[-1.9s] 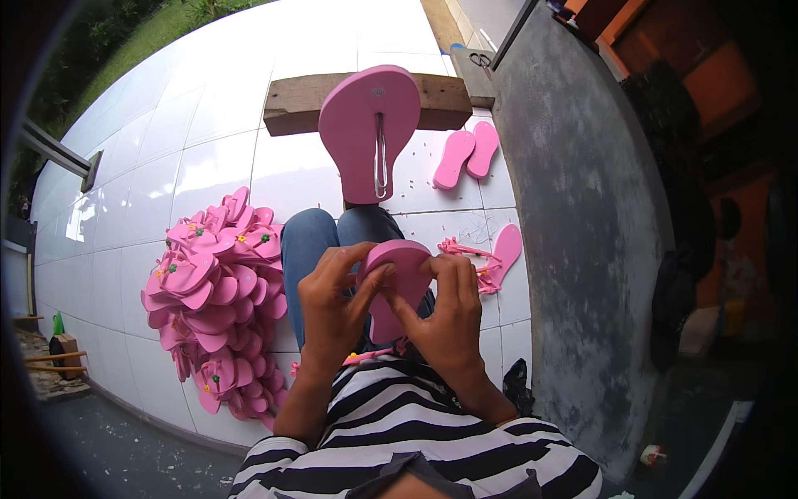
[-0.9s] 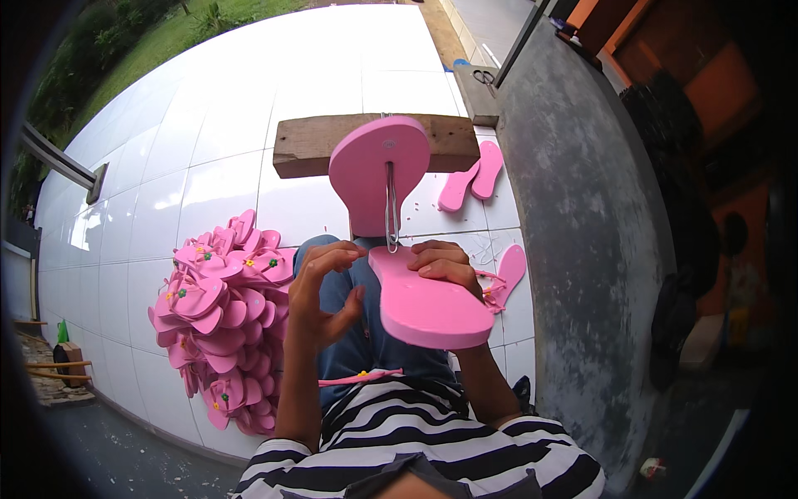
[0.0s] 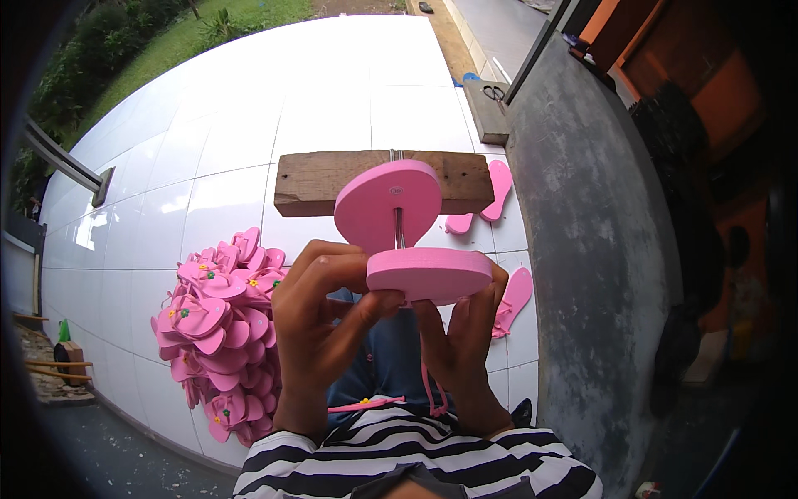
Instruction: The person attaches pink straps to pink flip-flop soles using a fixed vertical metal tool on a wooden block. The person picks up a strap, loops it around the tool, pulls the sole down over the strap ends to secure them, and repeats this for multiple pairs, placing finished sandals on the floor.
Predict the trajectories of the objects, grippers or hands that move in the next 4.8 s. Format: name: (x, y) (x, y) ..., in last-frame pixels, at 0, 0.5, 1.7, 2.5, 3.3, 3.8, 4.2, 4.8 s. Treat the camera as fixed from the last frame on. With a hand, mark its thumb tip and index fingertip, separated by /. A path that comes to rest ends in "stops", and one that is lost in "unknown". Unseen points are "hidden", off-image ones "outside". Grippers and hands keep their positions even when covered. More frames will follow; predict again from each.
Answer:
pink flip-flop sole: (428, 277) (410, 208) (405, 225) (411, 221) (418, 251) (411, 276) (419, 376) (382, 328)
pink strap with green flower: (431, 387) (422, 313) (400, 326) (400, 318) (420, 324) (408, 367) (391, 446) (408, 419)
left hand: (392, 286)/(377, 264) (377, 269)/(367, 264) (388, 331)/(390, 331) (402, 194)/(393, 169) (370, 270)/(378, 230) (402, 246)/(414, 250) (416, 359)/(415, 350) (364, 292)/(360, 278)
right hand: (409, 298)/(451, 257) (415, 265)/(463, 238) (401, 336)/(396, 317) (393, 301)/(404, 288) (444, 261)/(455, 216) (396, 254)/(398, 225) (409, 369)/(424, 335) (378, 370)/(390, 367)

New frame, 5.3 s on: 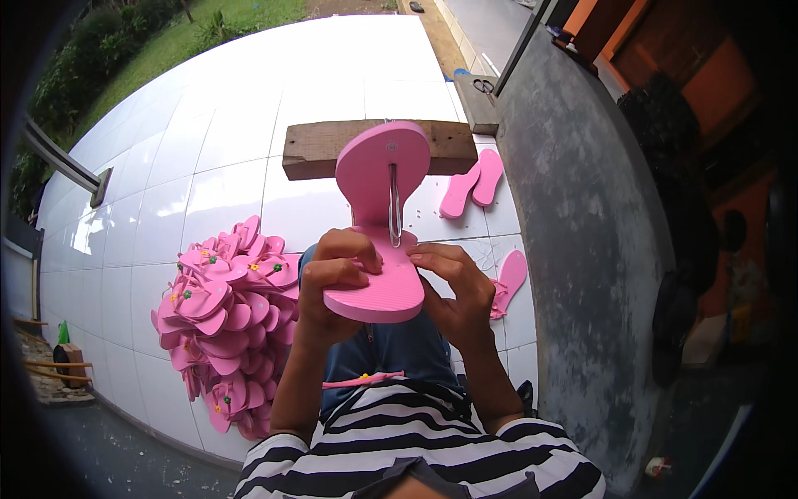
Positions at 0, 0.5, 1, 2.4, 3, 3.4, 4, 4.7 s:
pink flip-flop sole: (380, 277) (379, 267) (359, 255) (372, 192) (372, 192) (372, 192) (369, 200) (378, 229)
pink strap with green flower: (396, 356) (377, 308) (378, 312) (369, 286) (369, 271) (360, 268) (353, 269) (388, 282)
left hand: (397, 296)/(364, 274) (402, 274)/(353, 245) (392, 262)/(327, 214) (356, 288)/(364, 280) (430, 311)/(438, 298) (427, 282)/(428, 275) (386, 161)/(375, 132) (361, 195)/(354, 190)
right hand: (408, 276)/(420, 258) (405, 270)/(421, 258) (395, 285)/(413, 266) (395, 279)/(407, 265) (457, 301)/(449, 290) (432, 252)/(423, 245) (400, 234)/(386, 244) (414, 234)/(414, 212)

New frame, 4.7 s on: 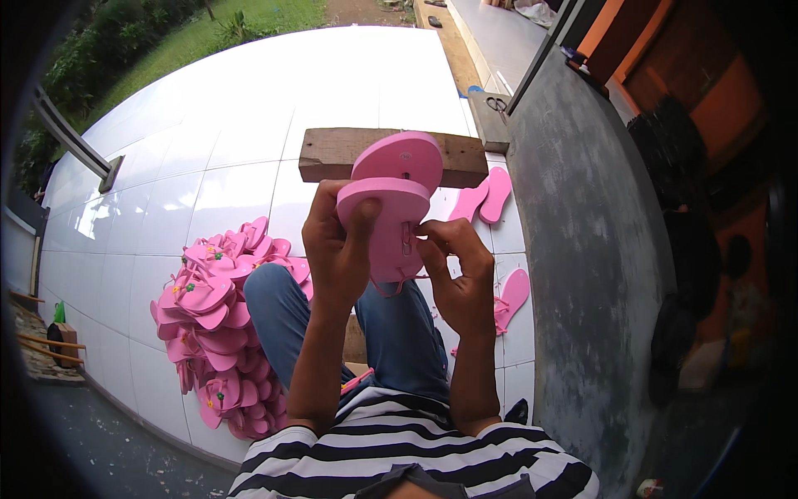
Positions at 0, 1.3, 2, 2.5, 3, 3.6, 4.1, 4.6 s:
pink flip-flop sole: (389, 232) (373, 283) (387, 324) (462, 293) (432, 287) stops
pink flip-flop sole: (399, 166) (399, 166) (399, 166) (399, 166) (399, 166) (397, 182) (412, 202) (407, 230)
pink strap with green flower: (395, 283) (394, 328) (391, 390) (470, 318) (456, 312) (436, 304) stops
pink strap with yellow flower: (355, 380) (355, 380) (355, 380) (339, 390) (362, 312) (414, 243) (481, 300) (455, 361)
left hand: (376, 197)/(369, 191) (348, 316)/(349, 295) (391, 290)/(377, 273) (371, 386)/(361, 376) (346, 285)/(365, 284) (362, 186)/(359, 168) (414, 201)/(414, 178) (419, 218)/(412, 195)
right hand: (424, 239)/(425, 219) (398, 318)/(399, 279) (415, 323)/(414, 293) (483, 323)/(469, 317) (416, 290)/(402, 278) (420, 251)/(423, 236) (421, 247)/(420, 232) (424, 218)/(403, 196)

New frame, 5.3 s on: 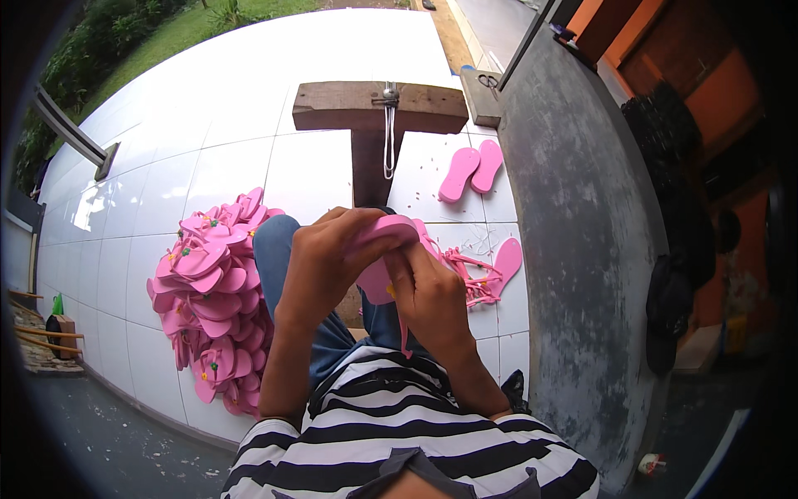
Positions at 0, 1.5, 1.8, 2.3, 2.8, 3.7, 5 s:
pink flip-flop sole: (384, 256) (422, 214) (426, 183) (411, 135) (409, 136) (409, 136) (412, 143)
pink strap with yellow flower: (397, 297) hidden (402, 254) (383, 206) (390, 236) (400, 214) (391, 188)
left hand: (386, 243)/(377, 216) (392, 209)/(385, 182) (396, 176)/(379, 153) (366, 146)/(356, 136) (381, 267)/(381, 257) (360, 230)/(359, 221) (399, 91)/(390, 93)
right hand: (390, 265)/(397, 260) (404, 225)/(435, 186) (410, 190)/(448, 150) (403, 163)/(457, 154) (384, 260)/(386, 254) (439, 238)/(442, 227) (392, 203)/(402, 197)

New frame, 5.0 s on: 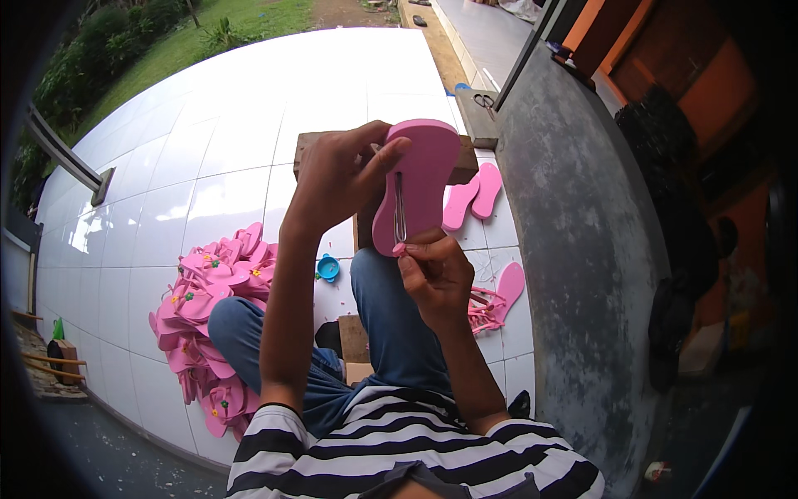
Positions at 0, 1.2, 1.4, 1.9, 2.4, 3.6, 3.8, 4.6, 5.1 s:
pink flip-flop sole: (415, 185) (414, 236) (438, 318) (392, 312) (391, 268) (394, 212) (385, 177) (381, 183) (383, 188)
pink strap with yellow flower: (401, 251) (401, 341) (405, 396) (405, 364) (418, 341) (360, 325) (366, 274) (378, 276) (378, 276)
left hand: (404, 141)/(394, 141) (423, 199)/(436, 208) (453, 302)/(446, 289) (391, 276)/(388, 260) (375, 254)/(371, 241) (410, 202)/(366, 161) (389, 158)/(354, 116) (312, 264)/(309, 247) (321, 261)/(317, 246)
right hand: (401, 260)/(411, 253) (404, 221)/(406, 186) (420, 315)/(421, 264) (383, 315)/(401, 305) (408, 313)/(417, 299) (414, 237)/(429, 221) (408, 190)/(422, 191) (402, 206)/(408, 186) (401, 224)/(404, 209)

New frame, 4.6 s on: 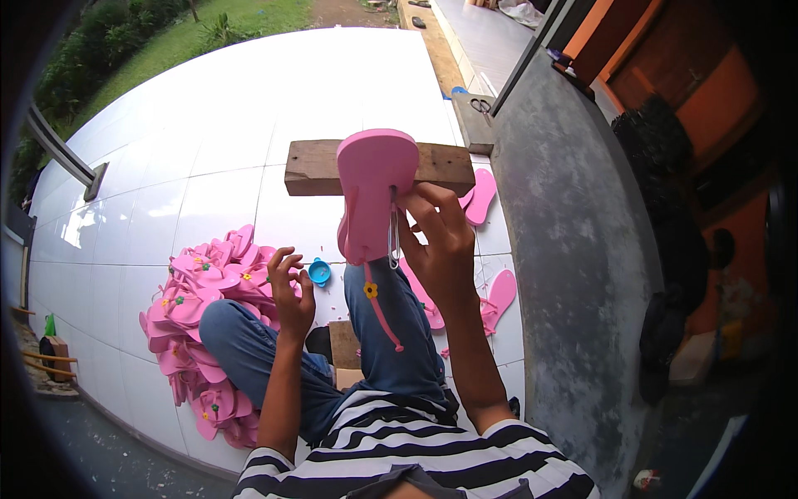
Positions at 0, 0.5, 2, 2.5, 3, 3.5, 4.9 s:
pink flip-flop sole: (374, 195) (376, 201) (376, 201) (377, 200) (375, 197) (376, 201) (376, 330)
pink strap with yellow flower: (370, 289) (370, 289) (410, 288) (394, 273) (364, 265) (391, 267) hidden
left hand: (303, 272)/(300, 255) (312, 269)/(308, 253) (407, 315)/(411, 306) (372, 154)/(362, 129) (386, 170)/(380, 153) (391, 167)/(385, 157) (381, 305)/(365, 291)
right hand: (395, 219)/(402, 199) (394, 238)/(397, 223) (409, 291)/(410, 286) (415, 250)/(403, 283) (381, 246)/(377, 270) (408, 265)/(405, 288) (389, 339)/(403, 300)

